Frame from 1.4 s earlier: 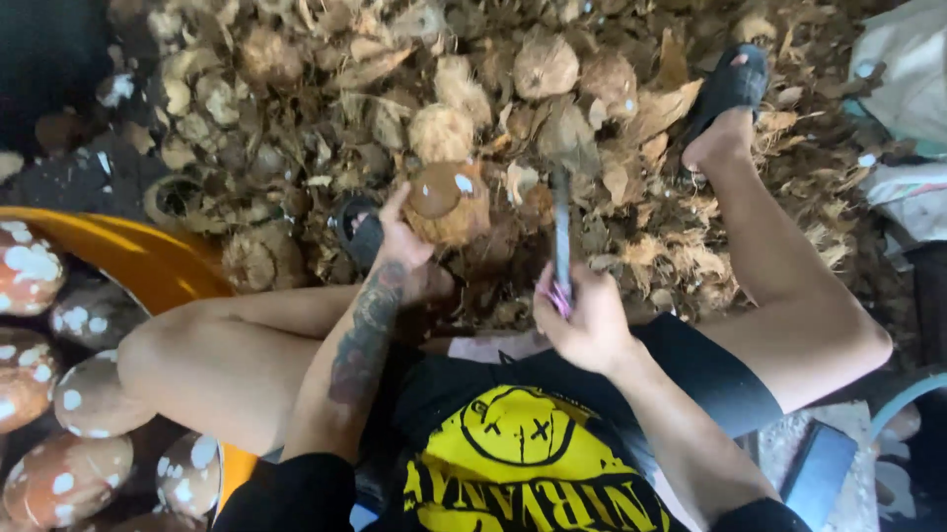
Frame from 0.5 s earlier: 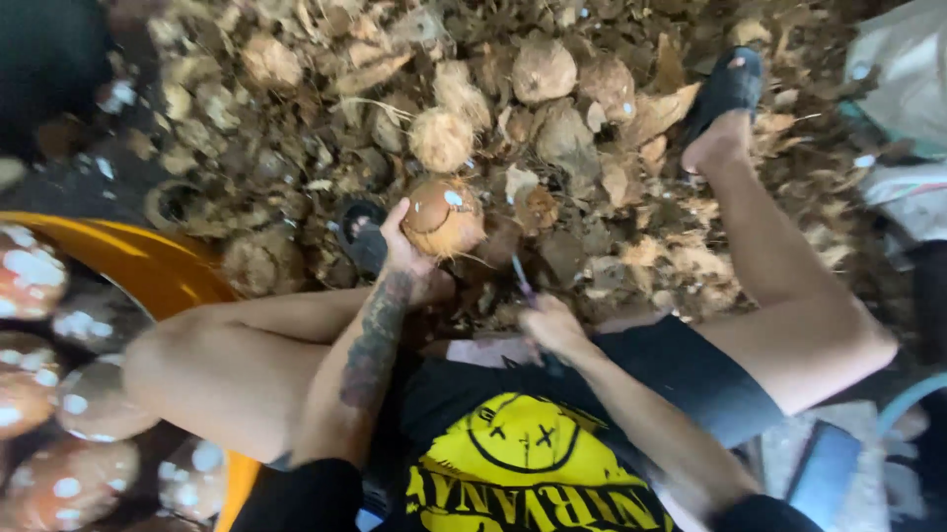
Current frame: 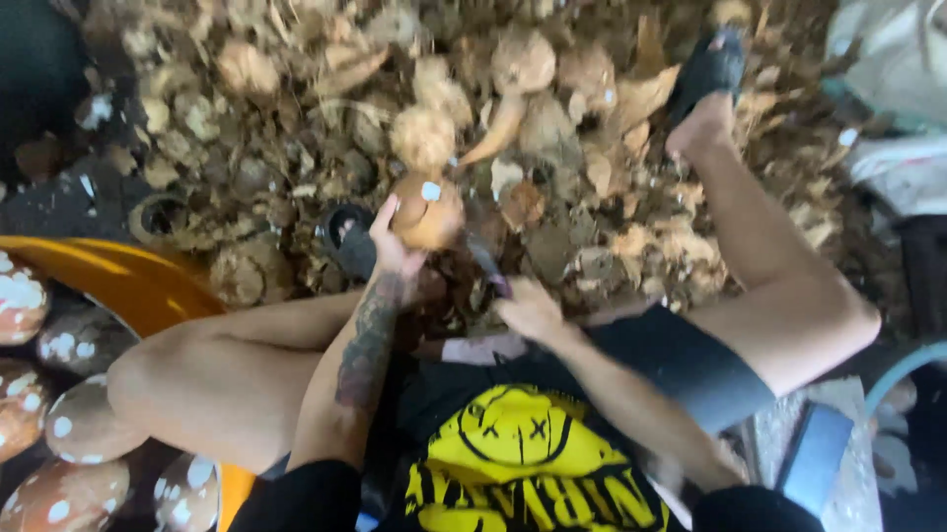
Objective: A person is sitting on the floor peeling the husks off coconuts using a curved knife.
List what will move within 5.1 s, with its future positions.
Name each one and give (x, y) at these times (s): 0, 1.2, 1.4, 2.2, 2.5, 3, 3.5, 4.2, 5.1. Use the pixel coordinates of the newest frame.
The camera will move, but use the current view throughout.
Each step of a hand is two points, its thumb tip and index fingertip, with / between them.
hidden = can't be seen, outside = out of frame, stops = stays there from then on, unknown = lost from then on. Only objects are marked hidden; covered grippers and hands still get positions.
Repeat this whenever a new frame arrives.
brown coconut: (426, 211) (433, 224) (437, 227) (445, 219) (439, 210) (445, 210) (444, 215) (431, 211) (447, 215)
curved knife: (485, 263) (510, 272) (577, 230) (502, 293) (545, 226) (514, 258) (515, 279) (511, 241) (511, 264)
left hand: (386, 192)/(414, 189) (398, 194)/(428, 194) (400, 198)/(426, 198) (418, 191)/(441, 196) (391, 186)/(435, 179) (413, 188)/(439, 193) (403, 193)/(430, 190) (386, 192)/(422, 187) (411, 196)/(434, 193)
right hand: (505, 303)/(511, 304) (519, 318)/(522, 328) (529, 290)/(531, 310) (510, 327)/(521, 321) (539, 299)/(542, 311) (518, 312)/(518, 323) (512, 315)/(517, 331) (524, 305)/(529, 315) (523, 303)/(523, 311)

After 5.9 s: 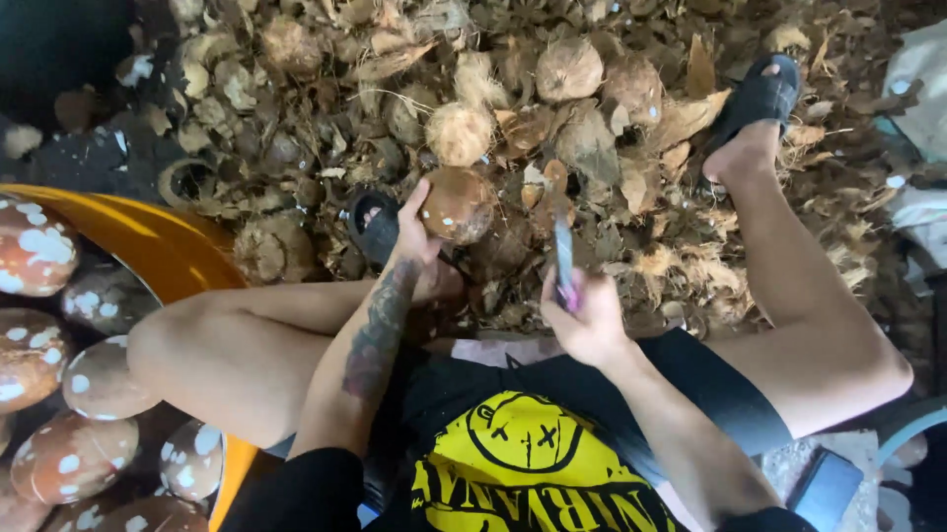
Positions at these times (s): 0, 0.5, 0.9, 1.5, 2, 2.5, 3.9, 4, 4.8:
curved knife: (564, 254) (535, 233) (539, 272) (502, 257) (679, 379) (672, 350) (509, 264) (526, 251) (687, 369)
left hand: (420, 183)/(438, 184) (412, 173)/(441, 174) (433, 180)/(455, 188) (430, 189)/(451, 192) (421, 191)/(445, 192) (436, 189)/(457, 197) (431, 183)/(444, 182) (427, 188)/(443, 179) (422, 186)/(440, 192)
right hand: (542, 299)/(545, 316) (545, 306)/(553, 316) (530, 310)/(531, 322) (528, 323)/(532, 330) (536, 326)/(536, 327) (545, 316)/(546, 328) (520, 310)/(520, 318) (529, 308)/(530, 320) (541, 296)/(543, 314)

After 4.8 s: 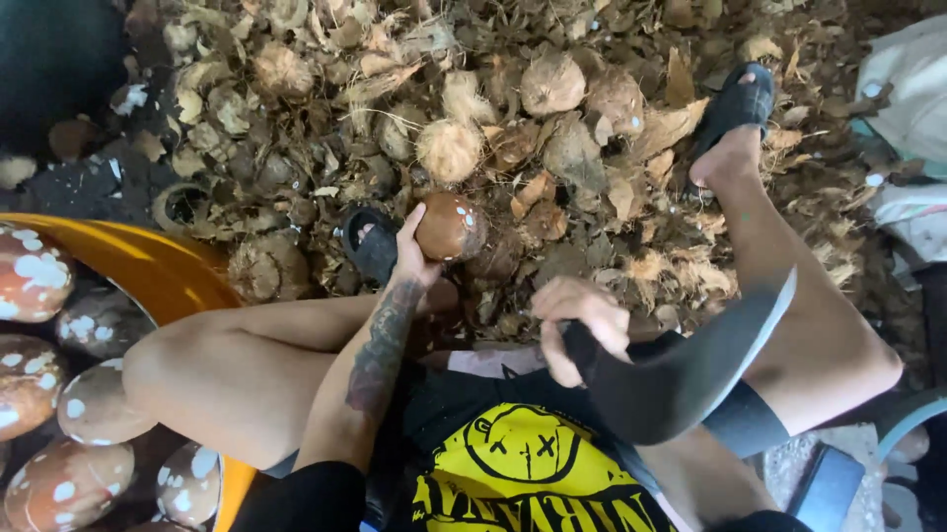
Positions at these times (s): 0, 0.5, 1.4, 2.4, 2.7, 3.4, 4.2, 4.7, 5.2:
brown coconut: (451, 228) (449, 226) (441, 216) (445, 236) (433, 221) (455, 242) (438, 227) (434, 224) (443, 213)
curved knife: (688, 377) (675, 338) (524, 272) (606, 382) (508, 246) (555, 246) (551, 260) (492, 267) (490, 282)
left hand: (416, 199)/(435, 204) (420, 191)/(441, 199) (408, 183)/(435, 190) (413, 201)/(429, 210) (390, 200)/(421, 195) (422, 205)/(455, 213) (410, 195)/(446, 191) (415, 198)/(428, 198) (421, 173)/(472, 177)
right hand: (537, 309)/(540, 326) (535, 313)/(539, 323) (530, 333)/(530, 343) (517, 321)/(515, 313) (519, 317)/(523, 325) (531, 305)/(537, 314) (537, 309)/(538, 339) (518, 332)/(524, 339) (506, 370)/(508, 369)

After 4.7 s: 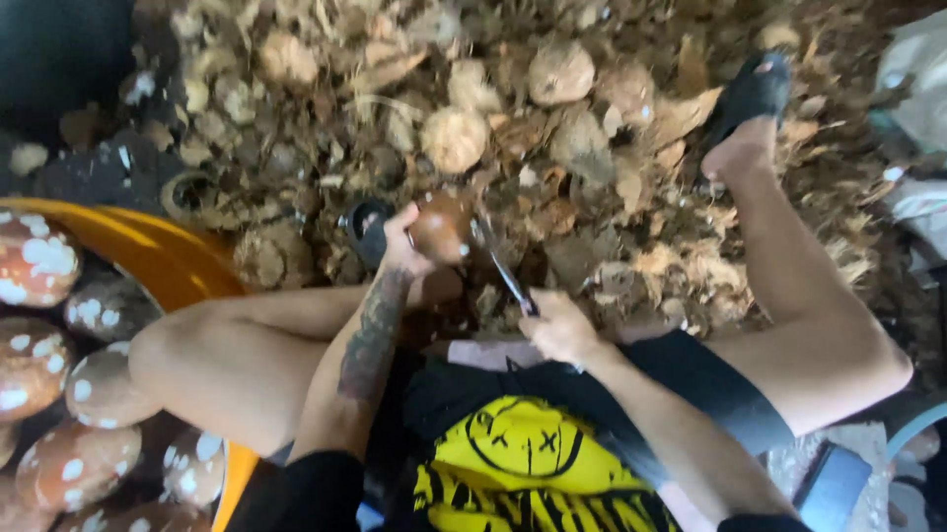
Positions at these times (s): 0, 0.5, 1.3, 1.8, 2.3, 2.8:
brown coconut: (445, 226) (453, 215) (471, 244) (470, 243) (469, 230) (467, 225)
curved knife: (502, 267) (499, 279) (518, 267) (517, 263) (495, 265) (525, 244)
left hand: (427, 201)/(440, 201) (432, 176)/(482, 179) (446, 210)/(475, 221) (447, 212)/(474, 219) (442, 201)/(467, 211) (434, 193)/(470, 205)
right hand: (528, 332)/(534, 339) (515, 366)/(517, 365) (535, 325)/(535, 327) (534, 323)/(537, 321) (536, 317)/(535, 305) (538, 298)/(541, 294)

